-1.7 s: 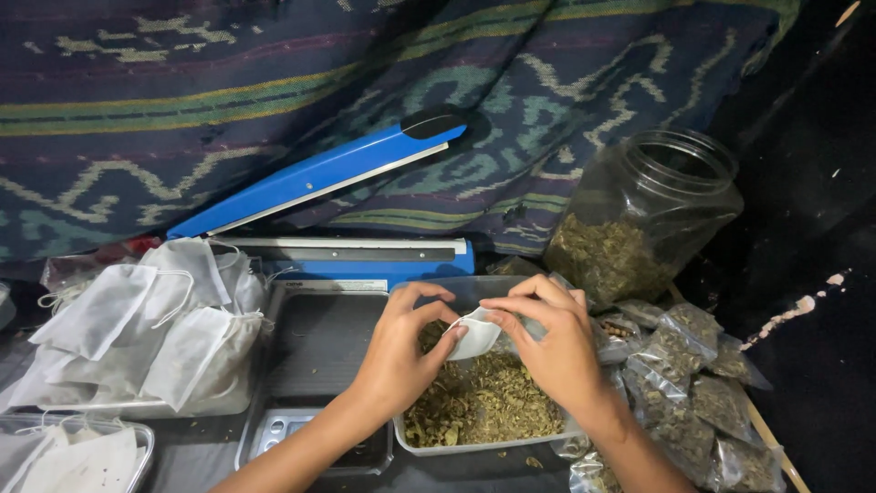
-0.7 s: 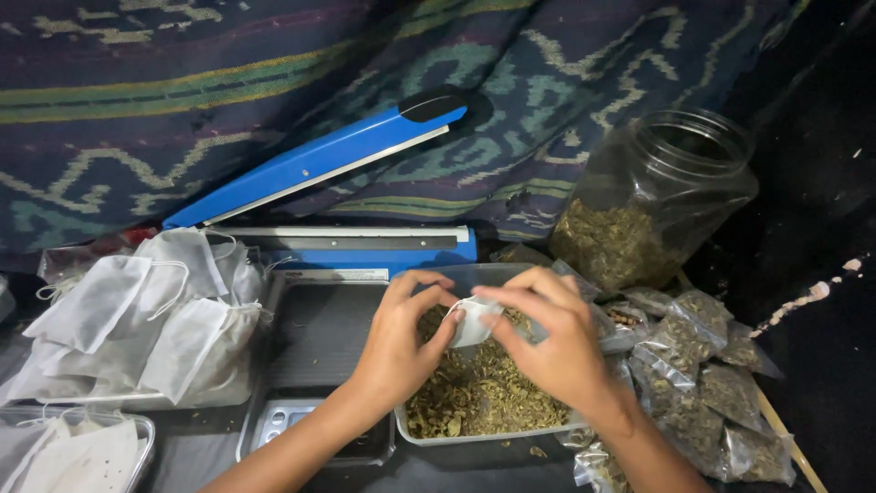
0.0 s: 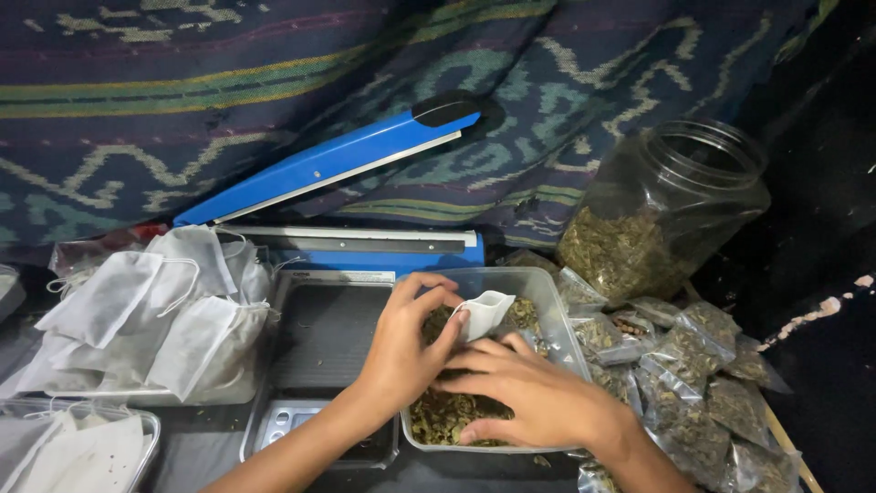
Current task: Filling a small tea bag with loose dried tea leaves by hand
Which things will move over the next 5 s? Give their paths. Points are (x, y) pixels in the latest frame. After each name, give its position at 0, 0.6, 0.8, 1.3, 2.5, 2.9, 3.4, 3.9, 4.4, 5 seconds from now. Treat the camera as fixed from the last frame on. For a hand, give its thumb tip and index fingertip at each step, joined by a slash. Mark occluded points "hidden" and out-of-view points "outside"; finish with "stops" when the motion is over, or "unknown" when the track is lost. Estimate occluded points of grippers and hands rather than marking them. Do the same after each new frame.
small white drawstring tea bag: (483, 315) (482, 317) (484, 317) (484, 318) (482, 333) stops
left hand: (462, 310)/(460, 311) (463, 312)/(458, 311) (463, 312)/(461, 310) (463, 312)/(461, 308) (471, 324)/(469, 322) stops
right hand: (460, 443)/(432, 392) (476, 408)/(480, 382) (489, 441)/(474, 386) (485, 423)/(493, 412) (503, 309)/(507, 299) (505, 307)/(508, 298) (497, 315)/(504, 300) (498, 316)/(501, 301) stops

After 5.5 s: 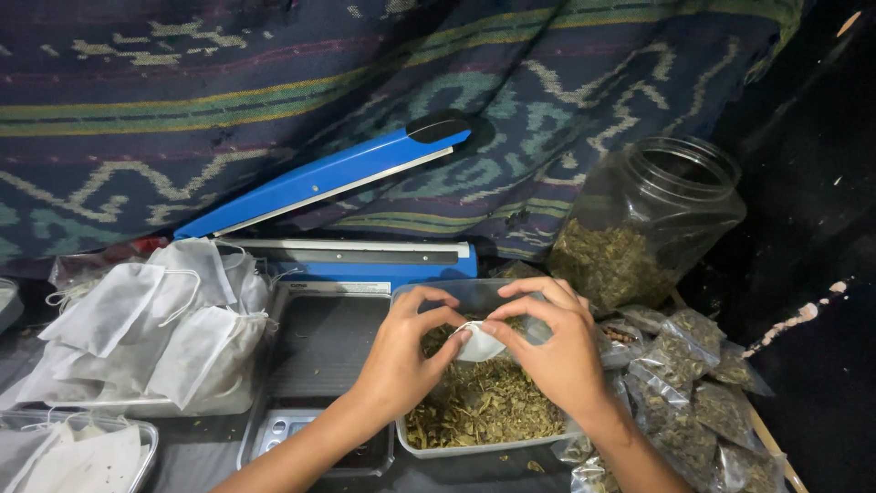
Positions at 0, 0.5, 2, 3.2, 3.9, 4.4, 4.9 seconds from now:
small white drawstring tea bag: (479, 342) (474, 329) (480, 321) (476, 323) (481, 337) stops
left hand: (467, 333)/(465, 330) (458, 322)/(454, 322) (459, 316)/(457, 315) (458, 318)/(456, 317) (466, 329)/(467, 326) stops
right hand: (485, 325)/(491, 321) (493, 315)/(505, 318) (504, 424)/(537, 416) (481, 408)/(494, 399) (502, 314)/(511, 305) (495, 315)/(500, 306) (493, 316)/(493, 308)

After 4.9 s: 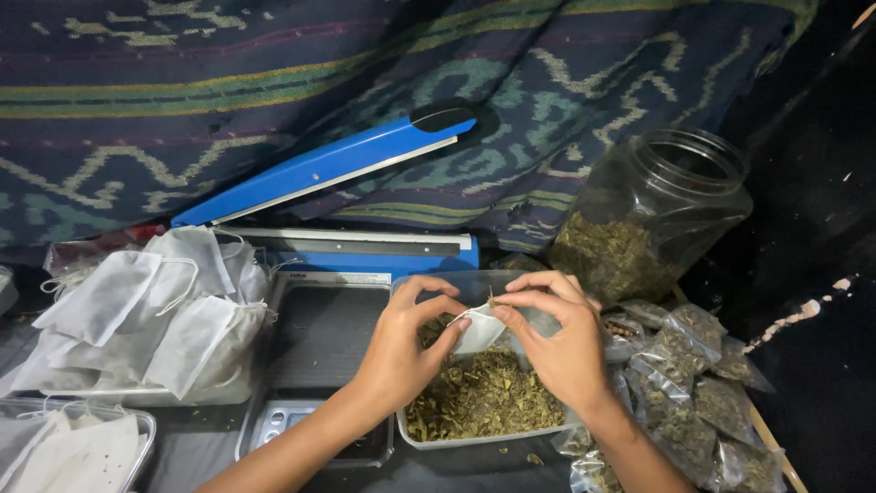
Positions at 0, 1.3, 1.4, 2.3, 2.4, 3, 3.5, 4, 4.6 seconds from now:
small white drawstring tea bag: (479, 330) (481, 330) (482, 330) (473, 310) stops
left hand: (466, 321)/(466, 320) (466, 320)/(466, 315) (466, 320)/(466, 315) (456, 306)/(454, 303) stops
right hand: (495, 309)/(495, 300) (505, 301)/(492, 295) (501, 304)/(493, 298) (466, 429)/(448, 354) (469, 429)/(447, 359) (468, 439)/(442, 402) (465, 434)/(455, 419) (472, 402)/(472, 348) (483, 399)/(492, 384)

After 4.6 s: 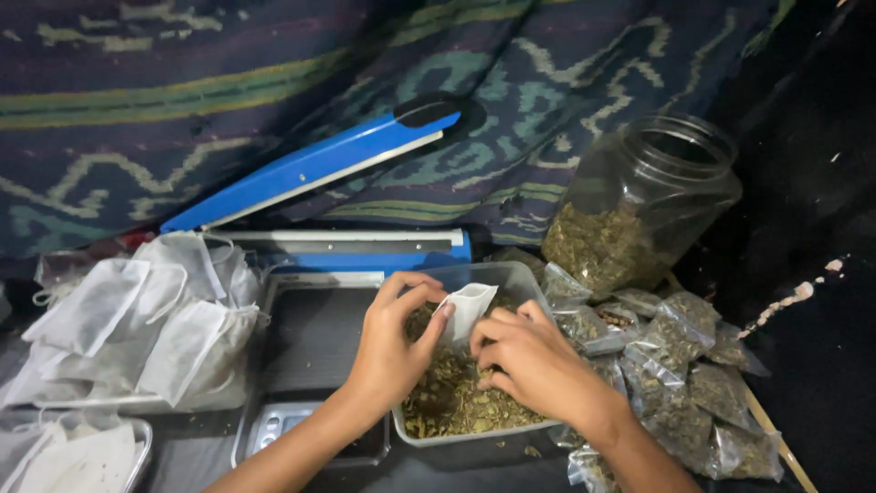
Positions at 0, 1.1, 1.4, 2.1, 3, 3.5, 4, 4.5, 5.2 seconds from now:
small white drawstring tea bag: (467, 310) (472, 331) (474, 330) (471, 331) (469, 325) (469, 309) (473, 314) stops
left hand: (447, 306)/(445, 304) (460, 322)/(461, 315) (459, 323)/(460, 317) (460, 323)/(461, 318) (455, 316)/(454, 312) (446, 308)/(444, 298) (453, 311)/(449, 307) stops
right hand: (477, 394)/(486, 378) (483, 311)/(489, 300) (484, 310)/(483, 301) (481, 313)/(475, 303) (482, 308)/(476, 296) (490, 309)/(491, 307) (484, 314)/(489, 300) (485, 373)/(494, 320) (496, 384)/(511, 382)

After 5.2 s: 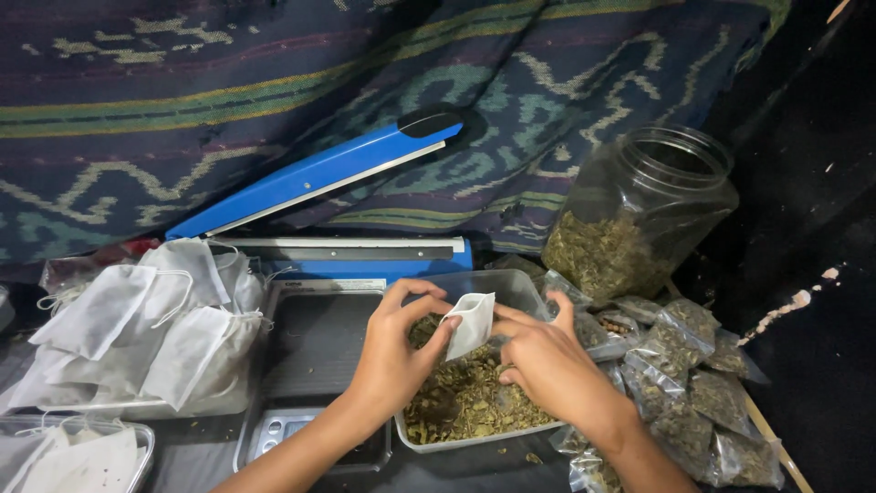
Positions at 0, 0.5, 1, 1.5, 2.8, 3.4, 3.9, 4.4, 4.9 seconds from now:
small white drawstring tea bag: (469, 323) (470, 324) (476, 337) (481, 346) (476, 338) stops
left hand: (454, 317)/(452, 317) (454, 320)/(453, 317) (463, 332)/(464, 324) (467, 342)/(469, 336) (465, 331)/(465, 322) stops
right hand: (497, 390)/(512, 388) (497, 310)/(500, 310) (498, 308)/(498, 301) (490, 316)/(491, 309) (488, 317)/(484, 313) (483, 319)/(490, 317) (489, 311)/(486, 311) stops

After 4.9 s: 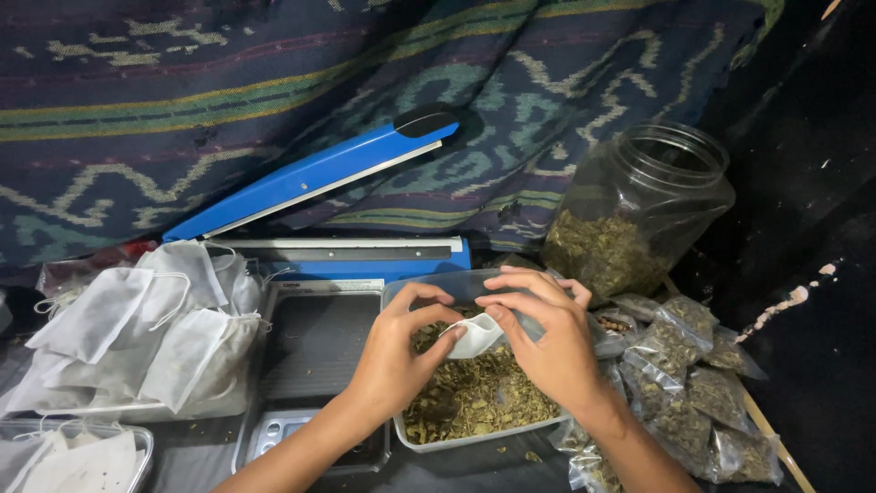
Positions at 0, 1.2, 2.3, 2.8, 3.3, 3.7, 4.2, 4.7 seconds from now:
small white drawstring tea bag: (474, 336) (467, 325) (464, 315) (462, 312) (465, 314) (468, 326) stops
left hand: (462, 330)/(462, 323) (454, 318)/(456, 311) (448, 311)/(446, 312) (448, 310)/(444, 312) (449, 310)/(447, 307) (454, 318)/(450, 318) (459, 325)/(456, 320) (458, 322)/(458, 318)
right hand: (490, 309)/(479, 306) (479, 316)/(477, 300) (474, 345)/(483, 335) (483, 400)/(491, 389) (483, 372)/(487, 365) (485, 316)/(492, 311) (493, 305)/(495, 299) (487, 311)/(488, 304)

